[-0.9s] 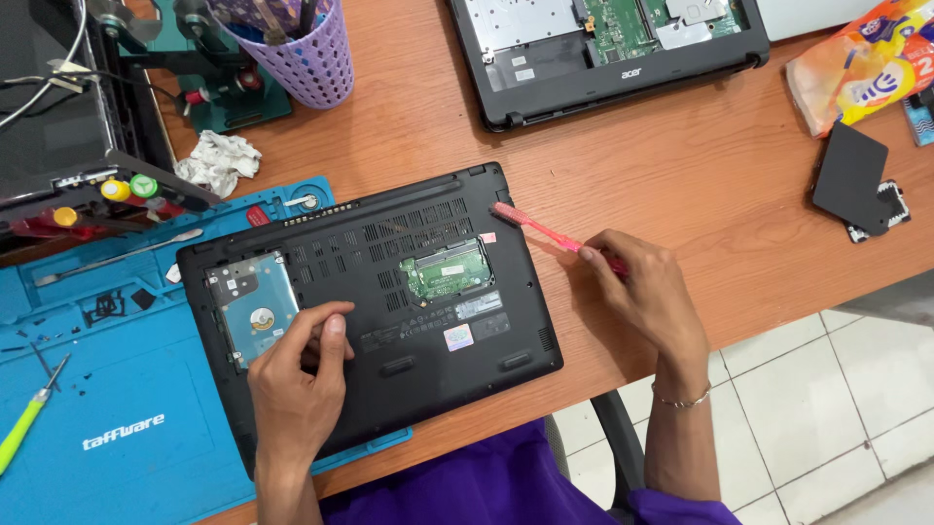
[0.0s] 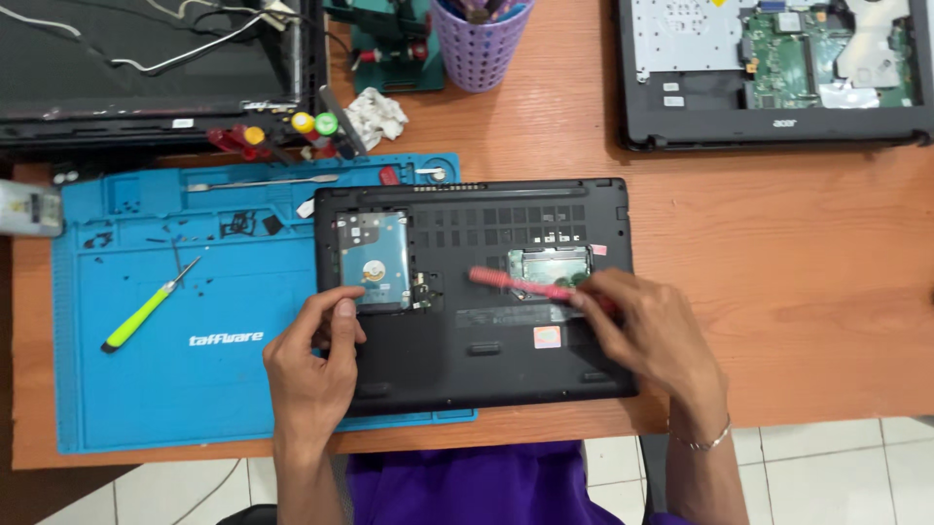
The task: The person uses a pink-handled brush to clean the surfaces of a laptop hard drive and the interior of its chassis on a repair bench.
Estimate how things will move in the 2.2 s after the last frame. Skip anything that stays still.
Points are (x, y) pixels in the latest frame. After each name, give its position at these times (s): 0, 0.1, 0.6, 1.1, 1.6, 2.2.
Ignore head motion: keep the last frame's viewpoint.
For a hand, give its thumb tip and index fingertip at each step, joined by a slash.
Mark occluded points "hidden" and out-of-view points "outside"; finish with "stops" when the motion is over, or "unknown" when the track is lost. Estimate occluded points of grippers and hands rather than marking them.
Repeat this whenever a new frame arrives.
pink-handled toothbrush: (543, 290) (514, 313) (460, 349) (533, 264) (548, 266) (469, 225)
left hand: (351, 303)/(359, 290) (346, 305)/(354, 292) (311, 316)/(321, 302) (291, 325)/(299, 311) (416, 292)/(416, 269) (440, 210)/(434, 193)
right hand: (573, 299)/(582, 298) (553, 319)/(564, 318) (499, 347)/(510, 340) (572, 279)/(572, 276) (585, 287)/(582, 278) (570, 224)/(571, 194)

